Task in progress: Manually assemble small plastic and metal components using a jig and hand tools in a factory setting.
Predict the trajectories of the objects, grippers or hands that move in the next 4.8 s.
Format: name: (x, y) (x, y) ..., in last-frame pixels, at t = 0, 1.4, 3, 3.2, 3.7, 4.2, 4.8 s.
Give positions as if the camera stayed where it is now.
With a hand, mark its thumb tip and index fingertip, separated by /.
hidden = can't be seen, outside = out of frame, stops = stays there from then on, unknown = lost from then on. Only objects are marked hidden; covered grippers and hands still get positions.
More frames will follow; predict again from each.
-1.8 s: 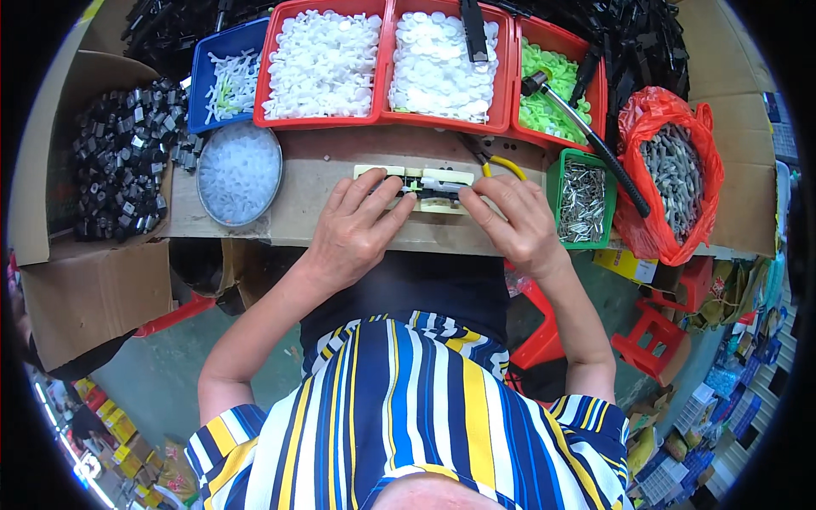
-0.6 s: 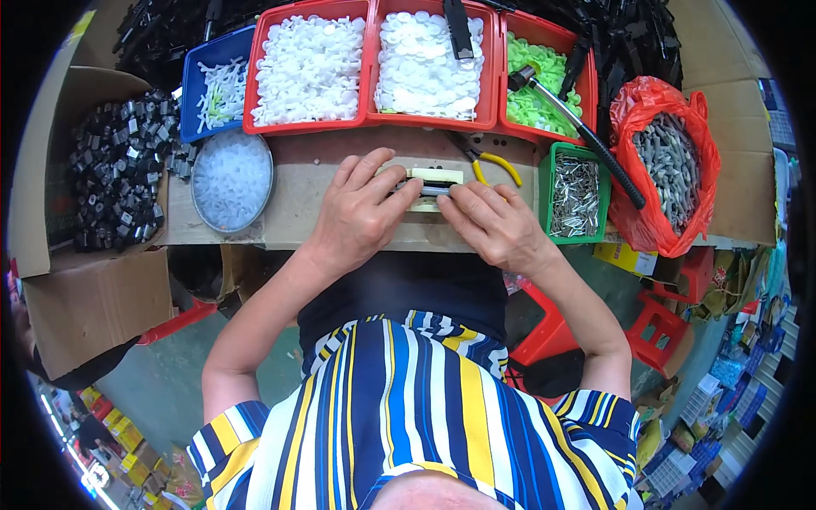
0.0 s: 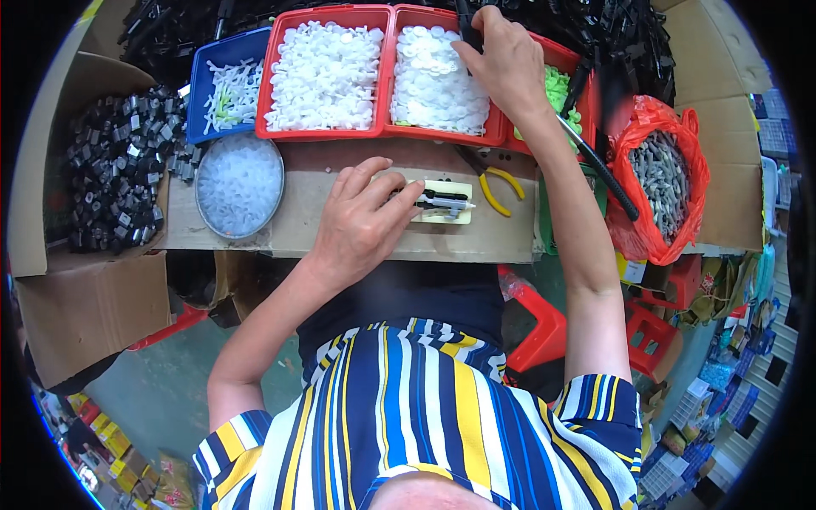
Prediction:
black plastic housing cover: (469, 25) (407, 195) (406, 196) (423, 175) (459, 191) (478, 185) (474, 186)
black housing with gears and shaft: (436, 199) (371, 194) (371, 194) (371, 194) (433, 200) stops
left hand: (406, 211)/(416, 185) (365, 166)/(367, 161) (366, 182)/(362, 171) (369, 182)/(364, 168) (409, 206)/(417, 192) stops
right hand: (461, 39)/(481, 23) (433, 209)/(434, 186) (418, 209)/(418, 185) (436, 194)/(444, 168) (467, 219)/(473, 202) (476, 213)/(487, 194) (475, 209)/(490, 185)

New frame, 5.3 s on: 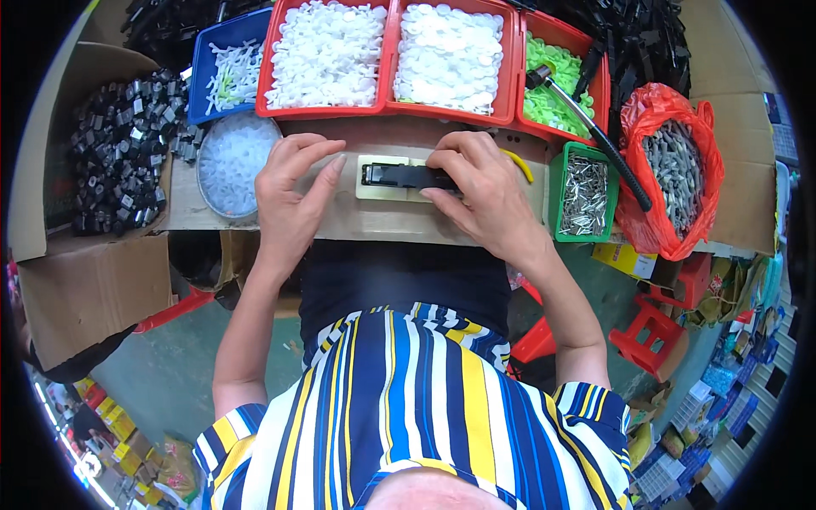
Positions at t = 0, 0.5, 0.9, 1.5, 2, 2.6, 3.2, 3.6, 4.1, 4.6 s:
black plastic housing cover: (411, 177) (409, 178) (431, 177) (437, 178) (433, 176) (434, 177) (432, 176) (419, 172) stops
black housing with gears and shaft: (371, 175) (399, 177) (420, 180) (448, 183) (447, 182) (448, 183) (444, 181) (440, 181) (437, 183) (432, 181)
small mallet with black handle: (589, 125) (589, 125) (589, 125) (595, 123) (551, 211) (543, 217) (533, 219) (529, 192) (486, 172) (509, 194)
left hand: (340, 165)/(339, 144) (368, 180)/(372, 163) (411, 204)/(415, 167) (419, 201)/(418, 158) (408, 197)/(414, 158) (409, 199)/(414, 159) (408, 199)/(414, 159) (418, 222)/(428, 185) (412, 225)/(422, 188) (400, 214)/(408, 183)
right hand: (433, 193)/(440, 164) (425, 193)/(428, 165) (426, 192)/(432, 163) (578, 108)/(589, 107) (531, 202)/(536, 160) (529, 209)/(516, 165) (532, 216)/(507, 170) (490, 181)/(473, 131) (475, 177)/(451, 125) (501, 192)/(477, 141)

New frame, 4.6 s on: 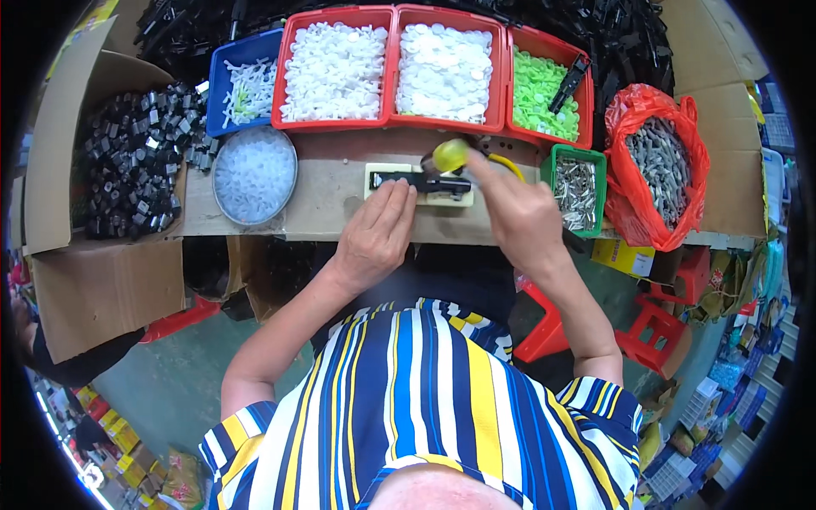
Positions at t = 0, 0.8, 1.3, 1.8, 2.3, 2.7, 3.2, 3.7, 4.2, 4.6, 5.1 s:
black plastic housing cover: (420, 182) (430, 183) (430, 183) (432, 184) (434, 183) (441, 184) (418, 187) (405, 191) (424, 212) (442, 219) (448, 228)
black housing with gears and shaft: (433, 187) (443, 189) (442, 189) (442, 189) (438, 188) (450, 188) (424, 185) (410, 189) (430, 212) (445, 219) (454, 228)
small mallet with black handle: (504, 195) (531, 221) (523, 216) (526, 210) (519, 218) (585, 136) (582, 126) stops
yellow-handled cutting pliers: (498, 161) (498, 161) (498, 161) (498, 161) (498, 161) (498, 161) (491, 166) (496, 193) (486, 218) (493, 225) (501, 234)
left hand: (405, 218)/(412, 189) (421, 211)/(427, 183) (422, 210)/(428, 182) (421, 209)/(428, 182) (421, 208)/(423, 185) (419, 193)/(433, 168) (436, 211)/(435, 167) (425, 194)/(430, 187) (440, 223)/(438, 216) (454, 233)/(431, 222) (464, 242)/(433, 240)
right hand: (496, 194)/(473, 149) (528, 217)/(517, 175) (528, 206)/(514, 169) (520, 202)/(497, 161) (518, 201)/(505, 170) (561, 112)/(561, 94) (496, 188)/(504, 173) (513, 211)/(499, 199) (497, 229)/(493, 223) (504, 237)/(502, 231) (508, 245)/(508, 239)

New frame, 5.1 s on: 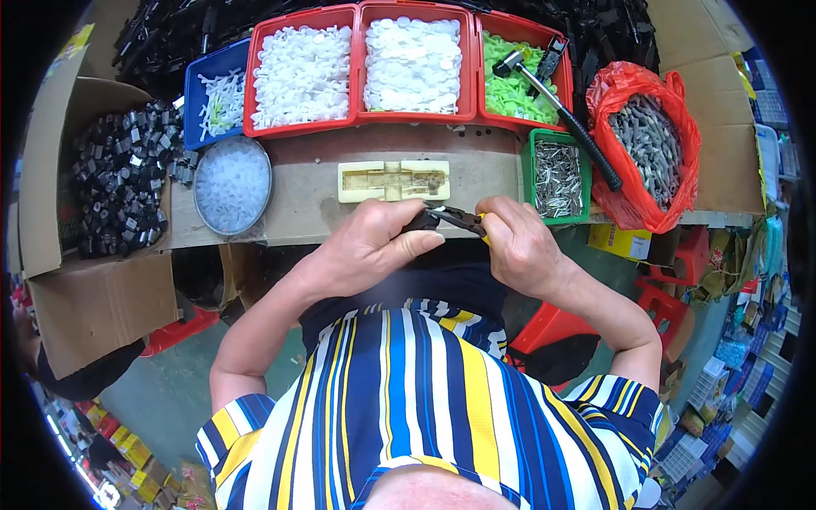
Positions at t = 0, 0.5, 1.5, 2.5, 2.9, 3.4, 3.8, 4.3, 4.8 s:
black plastic housing cover: (420, 222) (387, 219) hidden hidden hidden hidden hidden hidden hidden
black housing with gears and shaft: (426, 222) (396, 219) hidden hidden hidden hidden hidden hidden hidden
yellow-handled cutting pliers: (474, 224) (448, 208) (443, 148) stops
black plastic housing shell: hidden hidden hidden outside (424, 86) (401, 77) (389, 162) (378, 181) (397, 180)
small silver-black end cap: hidden hidden hidden hidden hidden (178, 183) (196, 203) (309, 187) (353, 180)
left hand: (436, 235)/(406, 235) (391, 215)/(398, 249) (222, 243)/(217, 240) (193, 239)/(188, 231) (184, 190)/(179, 177) (194, 194)/(185, 183) (199, 207)/(196, 190) (304, 184)/(319, 167) (357, 189)/(359, 168)
right hand: (487, 235)/(486, 229) (470, 225)/(461, 217) (466, 145)/(467, 123) outside (446, 63)/(429, 55) (400, 96)/(411, 77) (418, 176)/(395, 155) (401, 196)/(380, 176) (399, 181)/(391, 158)

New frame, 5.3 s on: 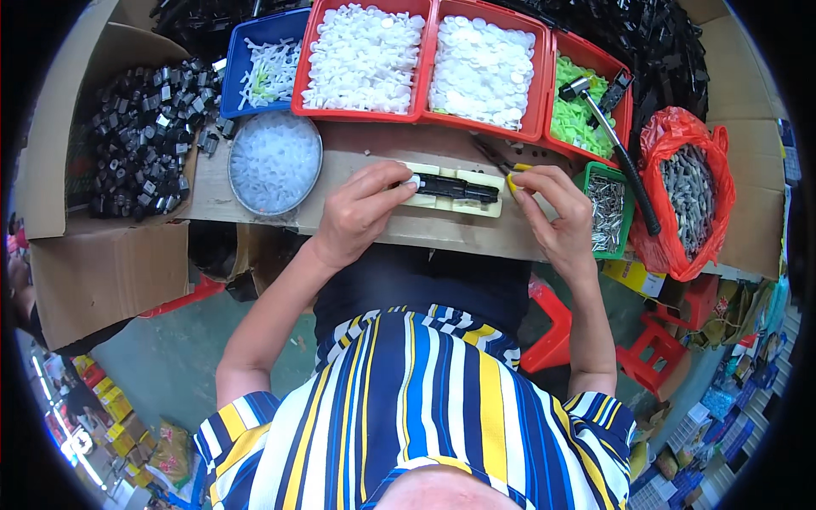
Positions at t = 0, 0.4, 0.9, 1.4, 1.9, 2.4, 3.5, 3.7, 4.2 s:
small translucent plastic gear: hidden hidden hidden hidden hidden hidden (428, 134) (438, 165) (442, 186)
thin metal pin: hidden hidden hidden hidden hidden hidden (468, 160) (447, 168) (445, 187)
left hand: (400, 199)/(413, 188) (396, 200)/(407, 188) (398, 207)/(406, 183) (403, 192)/(408, 172) (409, 192)/(410, 172) (409, 189)/(406, 175) (420, 123)/(422, 113) (420, 155)/(426, 148) (436, 182)/(436, 169)
right hand: (524, 195)/(522, 180) (582, 203)/(584, 192) (600, 203)/(606, 195) (601, 200)/(606, 193) (598, 198)/(603, 193) (600, 193)/(603, 190) (493, 173)/(496, 163) (459, 178)/(460, 166) (454, 186)/(464, 179)

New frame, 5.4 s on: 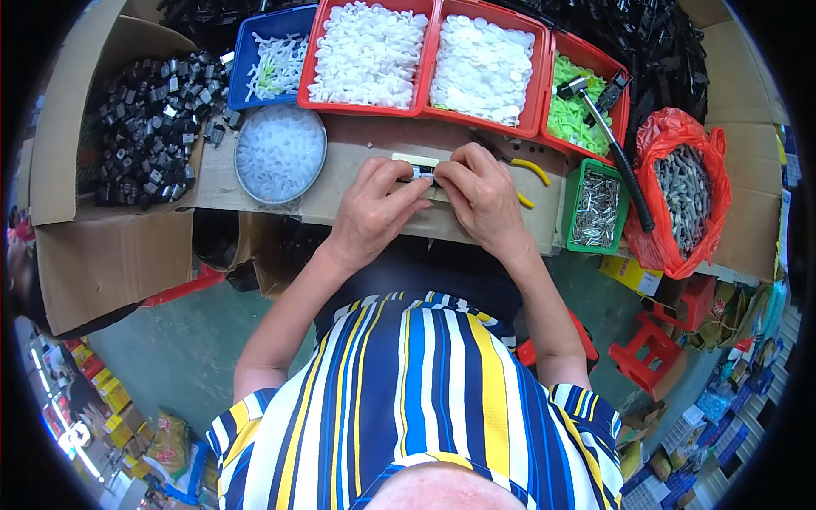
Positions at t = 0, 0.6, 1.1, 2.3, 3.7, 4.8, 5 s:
black plastic housing shell: (431, 175) (429, 174) (474, 184) (474, 184) (474, 184) (436, 176) (436, 175)
small white plastic gear: hidden hidden hidden (473, 107) (493, 152) (433, 179) (436, 179)
thin metal pin: hidden hidden hidden (513, 133) (497, 150) (439, 182) (440, 181)
left hand: (420, 203)/(425, 180) (424, 203)/(428, 185) (470, 132)/(475, 121) (479, 102)/(482, 94) (481, 155)/(498, 142) (416, 211)/(430, 187) (423, 205)/(431, 186)
right hand: (443, 182)/(445, 176) (444, 178)/(445, 172) (593, 192)/(596, 186) (521, 143)/(525, 135) (497, 150)/(497, 140) (446, 188)/(450, 184) (446, 186)/(450, 182)

